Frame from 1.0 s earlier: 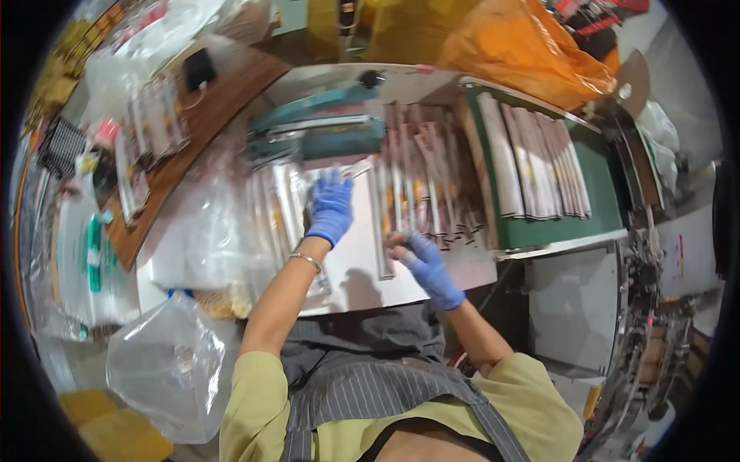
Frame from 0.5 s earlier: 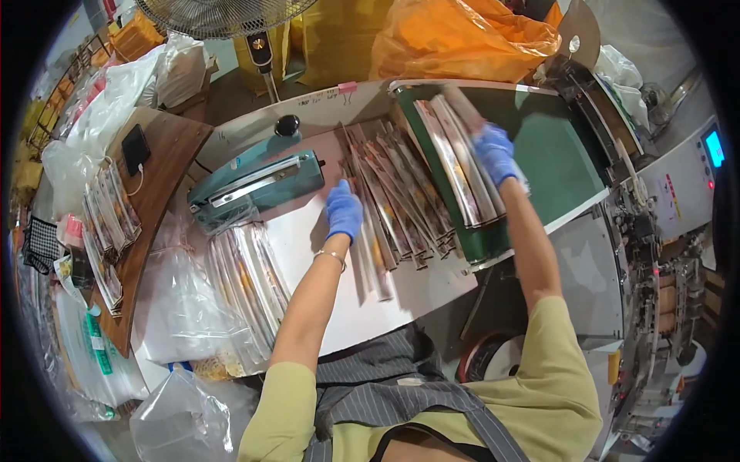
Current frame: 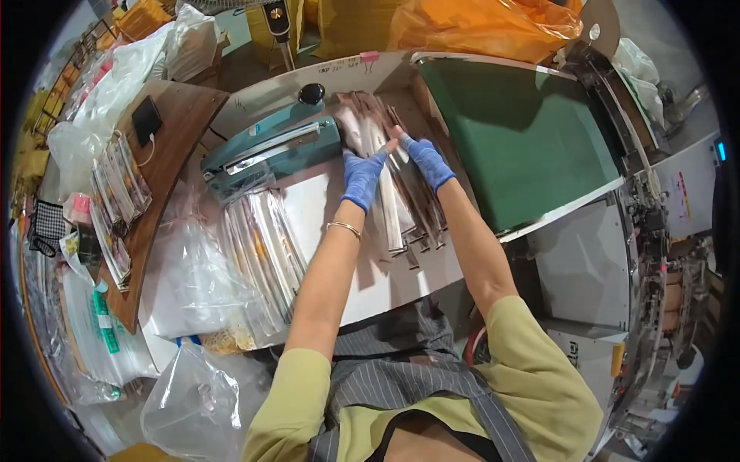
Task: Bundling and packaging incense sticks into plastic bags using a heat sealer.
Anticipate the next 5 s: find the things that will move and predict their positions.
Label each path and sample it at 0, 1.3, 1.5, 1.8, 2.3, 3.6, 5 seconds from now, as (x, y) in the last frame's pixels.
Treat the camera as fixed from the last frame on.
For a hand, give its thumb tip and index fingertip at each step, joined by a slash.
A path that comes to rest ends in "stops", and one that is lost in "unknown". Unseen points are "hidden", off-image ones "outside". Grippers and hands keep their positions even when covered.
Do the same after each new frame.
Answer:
bundle of incense packets: (387, 173) (318, 379) (299, 379) (307, 377) (357, 360) (298, 222) (127, 389)
clear plastic bag: (197, 266) (197, 266) (197, 266) (222, 302) (367, 308) (313, 206) (128, 380)
teal heat sealer: (273, 150) (273, 150) (273, 150) (273, 150) (273, 150) (245, 155) (269, 160)
left hand: (390, 144)/(353, 141) (312, 279)/(343, 269) (249, 321)/(231, 316) (255, 350)/(247, 330) (352, 372)/(351, 362) (290, 177)/(292, 173) (144, 422)/(135, 408)
right hand: (397, 132)/(413, 142) (311, 273)/(292, 255) (287, 283)/(283, 284) (240, 314)/(232, 300) (419, 345)/(407, 350) (272, 78)/(274, 76) (203, 399)/(171, 378)

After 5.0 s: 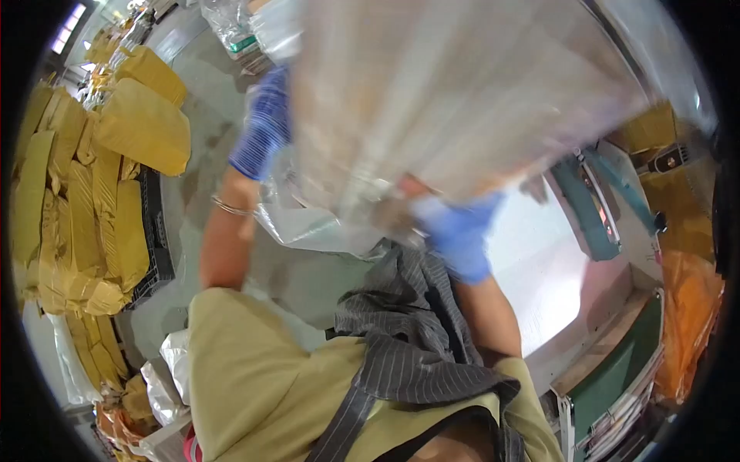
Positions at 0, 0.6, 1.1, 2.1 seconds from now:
bundle of incense packets: (462, 98) (295, 191) (368, 205) (368, 205)
clear plastic bag: (462, 98) (295, 192) (368, 205) (368, 205)
large clear plastic sack: (312, 214) (315, 189) (338, 177) (338, 177)
clear plastic bag: (466, 130) (466, 130) (467, 129) (517, 164)
left hand: (313, 91)/(326, 77) (281, 158)/(307, 117) (483, 162)/(478, 156) (477, 167)/(505, 167)
right hand: (409, 193)/(440, 153) (312, 216)/(318, 180) (452, 231)/(459, 222) (542, 183)/(573, 176)

